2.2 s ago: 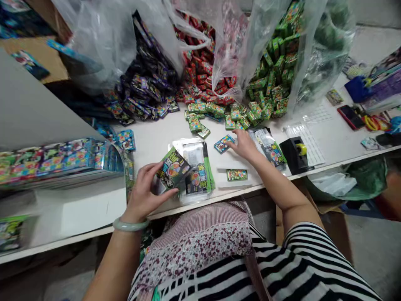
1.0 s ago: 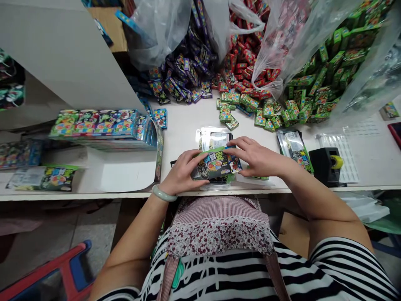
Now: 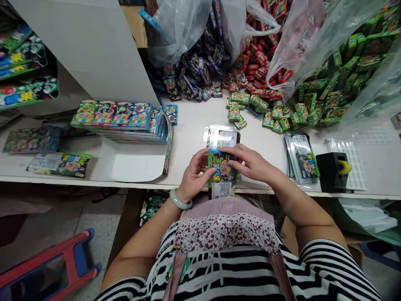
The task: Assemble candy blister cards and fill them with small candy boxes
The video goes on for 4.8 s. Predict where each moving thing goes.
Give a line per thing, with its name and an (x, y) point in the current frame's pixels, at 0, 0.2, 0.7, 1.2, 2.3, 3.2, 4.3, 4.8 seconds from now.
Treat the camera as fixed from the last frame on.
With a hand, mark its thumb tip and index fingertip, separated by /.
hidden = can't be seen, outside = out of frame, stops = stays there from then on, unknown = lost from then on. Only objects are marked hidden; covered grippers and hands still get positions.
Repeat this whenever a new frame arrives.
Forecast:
black and green blister card: (222, 173) (224, 176) (220, 173) (221, 174) (219, 176) (208, 163) hidden hidden
small blue candy box: (216, 151) (218, 156) (215, 152) (218, 154) (220, 158) hidden hidden hidden
empty white sticker backing sheet: (253, 179) (253, 179) (253, 179) (253, 179) hidden (259, 169) hidden hidden
left hand: (215, 170)/(210, 150) (218, 174)/(214, 154) (210, 163)/(208, 152) (212, 155)/(208, 148) (213, 157)/(211, 162) (196, 147)/(190, 140) unknown
right hand: (230, 161)/(219, 152) (232, 163)/(220, 158) (233, 159)/(233, 151) (230, 156)/(231, 151) (228, 164)/(229, 163) (273, 169)/(270, 156) outside (348, 166)/(363, 167)

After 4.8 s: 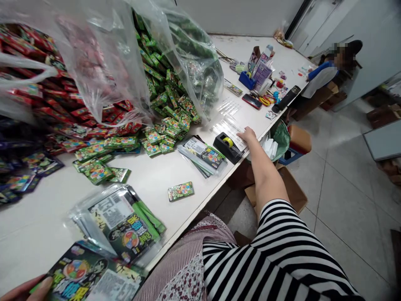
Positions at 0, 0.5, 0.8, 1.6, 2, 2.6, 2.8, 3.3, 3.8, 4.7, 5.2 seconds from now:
black and green blister card: hidden (100, 284) outside stops
sheet of oval stickers: (231, 132) (239, 109) (126, 209) (130, 247) (125, 253) (128, 253) (125, 260) (120, 264) (126, 260) (128, 260) (129, 262)
right hand: (237, 136)/(244, 130) (238, 121)/(242, 112) (160, 210)/(161, 189) (152, 197)/(157, 187) (154, 201)/(153, 197) (152, 207)/(153, 204) (149, 209)/(151, 205) (147, 212)/(150, 207) (149, 215)/(152, 211) (148, 215)/(142, 215) (141, 225)/(141, 219)

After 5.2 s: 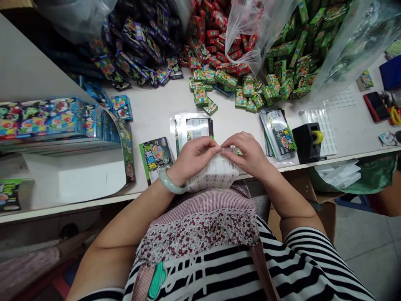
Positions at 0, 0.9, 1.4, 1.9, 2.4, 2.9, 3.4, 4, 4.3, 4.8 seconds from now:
left hand: (220, 147)/(217, 153) (213, 153)/(211, 152) (215, 152)/(215, 153) (210, 154)/(209, 156) (211, 155)/(210, 156) (214, 156)/(212, 160) (210, 154)/(208, 148) (207, 149)/(204, 149) (210, 152)/(208, 146) (205, 150)/(205, 148)
right hand: (221, 152)/(221, 148) (220, 154)/(221, 155) (223, 154)/(223, 154) (219, 157)/(219, 155) (221, 157)/(220, 157) (222, 156)/(221, 158) (219, 155)/(217, 152) (216, 151)/(212, 149) (212, 151)/(210, 147) (212, 152)/(211, 151)

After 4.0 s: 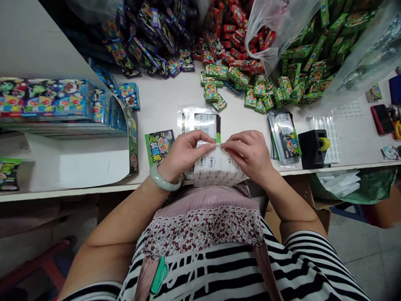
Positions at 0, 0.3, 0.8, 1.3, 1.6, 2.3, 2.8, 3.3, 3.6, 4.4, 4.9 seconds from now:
sheet of oval stickers: (217, 166) (222, 167) (223, 168) (224, 170) (224, 170) (222, 169) (220, 168) (220, 169) (220, 167) (238, 147) (253, 143)
small green candy box: hidden hidden hidden hidden hidden hidden hidden hidden hidden (256, 148) (247, 156)
left hand: (217, 146)/(213, 145) (220, 148)/(217, 143) (215, 146)/(214, 144) (215, 148)/(218, 150) (218, 150)/(220, 150) (218, 151)/(215, 153) (213, 149)/(210, 148) (214, 149)/(209, 150) (212, 142)/(206, 146) (216, 118)/(209, 116) (239, 119)/(237, 118)
right hand: (225, 148)/(221, 146) (221, 148)/(219, 143) (221, 149)/(219, 148) (223, 151)/(222, 153) (223, 151)/(221, 153) (224, 150)/(221, 153) (221, 150)/(220, 150) (216, 148)/(215, 150) (217, 145)/(215, 146) (255, 153)/(256, 146) (253, 163)/(251, 155)

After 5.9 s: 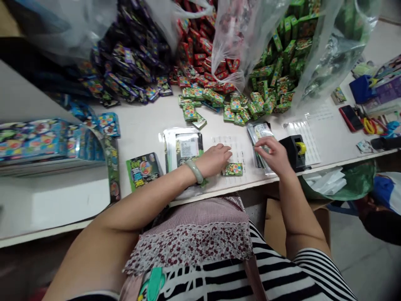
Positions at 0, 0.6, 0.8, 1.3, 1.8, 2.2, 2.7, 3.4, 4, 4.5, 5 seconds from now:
black and green blister card: (145, 174) (142, 205) (120, 215) (41, 266) (45, 260) (81, 245) (26, 203) outside hidden hidden hidden
black and green blister card: (189, 156) (189, 156) (189, 156) (189, 156) (189, 156) (189, 156) (189, 156) (189, 156) (189, 156) (191, 164) (152, 158)
left hand: (228, 161)/(231, 159) (152, 172)/(149, 169) (135, 182)/(138, 173) (121, 192)/(120, 183) (128, 188)/(121, 183) (135, 201)/(127, 184) unknown
right hand: (255, 148)/(256, 149) (166, 182)/(168, 179) (157, 176)/(162, 174) (117, 186)/(121, 185) (126, 183)/(127, 182) (133, 187)/(136, 186) (148, 165)/(159, 160) (58, 168)/(42, 141) (180, 147)/(176, 128) (184, 145)/(185, 138) (168, 152)/(172, 151)

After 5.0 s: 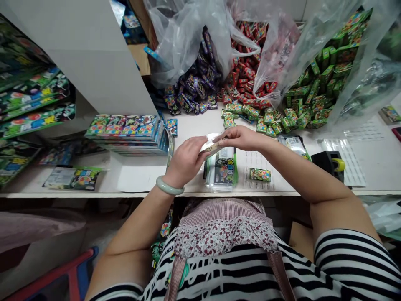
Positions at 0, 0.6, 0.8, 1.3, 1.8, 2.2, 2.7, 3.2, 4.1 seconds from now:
black and green blister card: (213, 146) (197, 152) (203, 152) (214, 158) (215, 173) (216, 179) (209, 182) (196, 188) (216, 181)
left hand: (210, 153)/(211, 141) (194, 146)/(193, 138) (198, 146)/(197, 140) (206, 169)/(207, 160) (206, 166)/(199, 146) (205, 161)/(206, 160) (205, 163)/(204, 162) (202, 165)/(200, 168) (204, 167)/(204, 165)
right hand: (218, 146)/(219, 146) (215, 152)/(216, 131) (213, 161)/(215, 153) (221, 164)/(229, 164) (227, 163)/(232, 141) (227, 163)/(223, 156) (223, 166)/(226, 164) (214, 166)/(217, 167) (245, 156)/(242, 153)

